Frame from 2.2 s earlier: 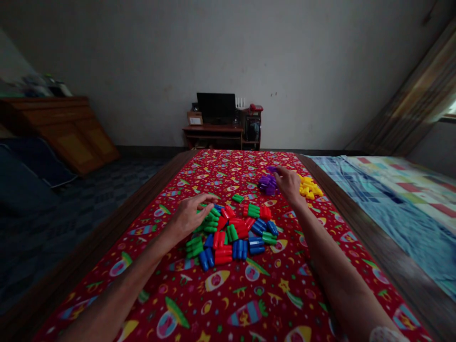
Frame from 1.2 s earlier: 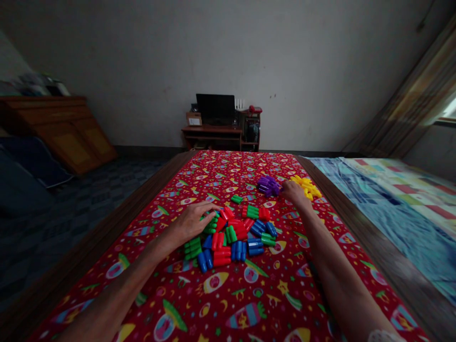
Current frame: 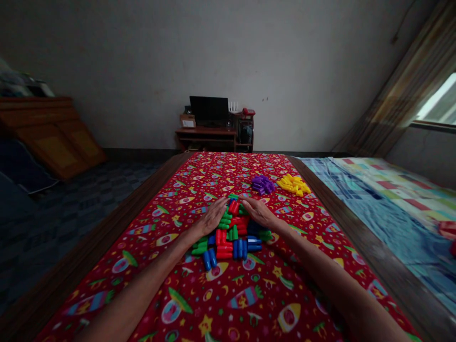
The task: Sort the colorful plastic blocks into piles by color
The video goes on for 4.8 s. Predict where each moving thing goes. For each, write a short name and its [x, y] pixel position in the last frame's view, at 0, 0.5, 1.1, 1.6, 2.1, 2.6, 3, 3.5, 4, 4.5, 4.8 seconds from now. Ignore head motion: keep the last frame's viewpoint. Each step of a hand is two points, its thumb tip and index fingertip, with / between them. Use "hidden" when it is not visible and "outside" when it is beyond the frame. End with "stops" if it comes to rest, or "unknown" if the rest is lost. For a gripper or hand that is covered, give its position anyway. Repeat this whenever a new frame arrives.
green plastic block: [248, 206] [248, 206] [248, 206] [248, 206] [248, 206] [248, 206] [244, 211] [253, 211] [275, 207] [298, 202] [315, 211]
green plastic block: [223, 215] [223, 215] [223, 215] [223, 215] [223, 215] [223, 215] [223, 215] [219, 207] [235, 212] [233, 212] [238, 210]
left hand: [223, 207]/[228, 200] [210, 208]/[214, 205] [209, 210]/[214, 207] [210, 209]/[215, 206] [209, 210]/[214, 207] [210, 210]/[215, 207] [215, 210]/[220, 204] [214, 210]/[211, 209] [235, 214]/[230, 205] [229, 215]/[228, 211] [233, 215]/[229, 208]
right hand: [245, 201]/[238, 198] [281, 186]/[277, 182] [293, 179]/[295, 173] [288, 180]/[289, 174] [254, 193]/[257, 178] [259, 187]/[260, 175] [244, 217]/[238, 206] [254, 211]/[252, 207] [243, 205]/[241, 212] [297, 195]/[299, 205] [310, 195]/[313, 204]

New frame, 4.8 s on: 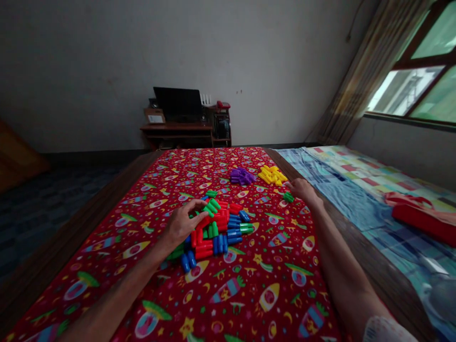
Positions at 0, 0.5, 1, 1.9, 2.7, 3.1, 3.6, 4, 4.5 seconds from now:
green plastic block: [212, 207] [237, 191] [289, 198] [289, 199] hidden hidden hidden hidden hidden
green plastic block: hidden hidden [194, 223] [212, 212] [273, 193] [282, 198] stops
green plastic block: hidden hidden hidden hidden [182, 222] [189, 206] [255, 180] [291, 193] [291, 193]
green plastic block: hidden hidden hidden hidden [189, 231] [189, 231] [190, 230] [190, 229] [207, 216]
left hand: [210, 213]/[205, 207] [209, 213]/[208, 206] [202, 224]/[201, 221] [205, 213]/[206, 210] [183, 225]/[185, 218] [195, 210]/[189, 199] [207, 215]/[208, 208] [192, 234]/[198, 225] [207, 214]/[206, 201]
right hand: [284, 184]/[287, 192] [244, 194]/[242, 195] [285, 187]/[285, 188] [220, 220]/[217, 214] [275, 191]/[279, 198] [269, 182]/[272, 188] [261, 185]/[258, 184] [292, 187]/[296, 194] [230, 210]/[222, 201]

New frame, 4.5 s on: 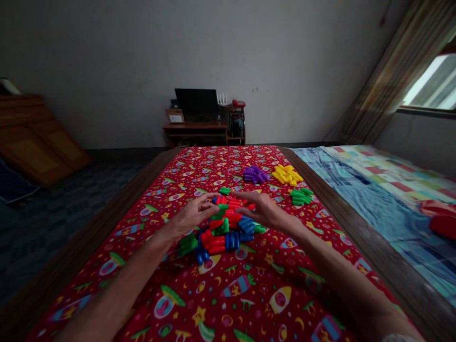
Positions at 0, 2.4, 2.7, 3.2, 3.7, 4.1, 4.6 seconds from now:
green plastic block: [188, 245] [224, 213] [233, 218] [305, 183] hidden hidden hidden
green plastic block: [224, 191] [224, 191] [224, 191] [224, 191] [223, 188] [252, 200] hidden
left hand: [221, 209]/[220, 196] [222, 215]/[222, 212] [233, 220]/[230, 214] [214, 197]/[219, 195] [225, 191]/[227, 186] [256, 203]/[253, 190] [215, 222]/[220, 219]
right hand: [243, 207]/[235, 197] [318, 197]/[315, 197] [253, 212]/[248, 210] [308, 184]/[306, 185] [312, 184]/[310, 188] [255, 204]/[251, 199] [292, 194]/[290, 196]

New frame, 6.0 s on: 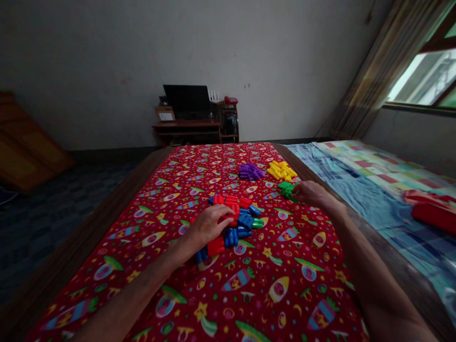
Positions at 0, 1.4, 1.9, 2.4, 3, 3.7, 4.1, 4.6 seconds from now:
red plastic block: hidden hidden hidden hidden [205, 204] [238, 192] [246, 194] hidden
red plastic block: hidden hidden hidden hidden [216, 207] [216, 207] [216, 208] [240, 194]
left hand: [233, 218]/[236, 216] [233, 223]/[235, 226] [208, 199]/[212, 195] [207, 202]/[212, 198] [202, 204]/[204, 200] [213, 198]/[217, 196] [217, 213]/[221, 203] [220, 212]/[223, 202]
right hand: [294, 196]/[294, 198] [303, 191]/[298, 187] [260, 212]/[257, 206] [224, 218]/[219, 203] [240, 199]/[233, 192] [234, 202]/[229, 192] [248, 199]/[242, 191] [242, 192]/[239, 192]

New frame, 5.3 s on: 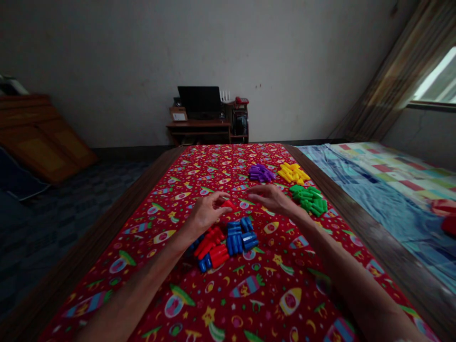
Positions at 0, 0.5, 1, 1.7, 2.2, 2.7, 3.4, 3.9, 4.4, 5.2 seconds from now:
red plastic block: [228, 205] [272, 185] [272, 188] hidden hidden hidden hidden hidden hidden hidden
red plastic block: [217, 234] [218, 233] [227, 217] [272, 187] hidden hidden hidden hidden hidden hidden
red plastic block: [204, 247] [204, 247] [204, 247] [204, 247] [210, 227] [254, 183] hidden hidden hidden hidden
red plastic block: [219, 256] [219, 256] [219, 256] [219, 256] [219, 256] [219, 256] [219, 256] [218, 244] [258, 202] hidden
red plastic block: hidden hidden hidden hidden hidden hidden [201, 229] [205, 226] [220, 215] [259, 194]
left hand: [233, 208]/[230, 198] [216, 238]/[222, 228] [225, 214]/[226, 211] [201, 255]/[210, 237] [212, 233]/[214, 232] [258, 187]/[256, 188] [235, 184]/[238, 186] [207, 230]/[209, 226] [221, 223]/[222, 203] [190, 232]/[191, 230]
right hand: [249, 198]/[244, 196] [276, 186]/[273, 187] [241, 206]/[240, 208] [273, 186]/[272, 187] [272, 184]/[271, 191] [273, 183]/[270, 184] [261, 185]/[256, 186] [224, 244]/[217, 238] [259, 204]/[253, 200] [264, 187]/[258, 185]

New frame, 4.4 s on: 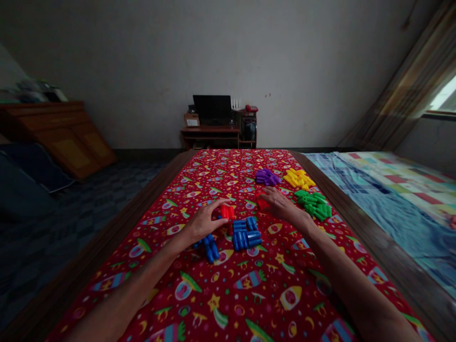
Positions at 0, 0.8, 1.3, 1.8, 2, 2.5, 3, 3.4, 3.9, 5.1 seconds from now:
red plastic block: [227, 213] [264, 196] hidden hidden hidden hidden hidden hidden hidden hidden
red plastic block: hidden [200, 226] [221, 208] [279, 195] hidden hidden hidden hidden hidden hidden
blue plastic block: [212, 252] [212, 252] [212, 252] [212, 252] [212, 252] [212, 252] [224, 238] [225, 247] stops
blue plastic block: hidden hidden hidden hidden hidden hidden hidden [251, 232] [304, 232] [306, 231]
left hand: [227, 220]/[229, 202] [199, 228]/[200, 226] [225, 213]/[220, 207] [216, 205]/[219, 204] [217, 213]/[219, 205] [224, 225]/[227, 207] [229, 251]/[230, 213] [229, 207]/[233, 200] [220, 200]/[231, 206] [213, 197]/[223, 203]
right hand: [264, 206]/[258, 202] [269, 190]/[264, 187] [236, 212]/[229, 201] unknown

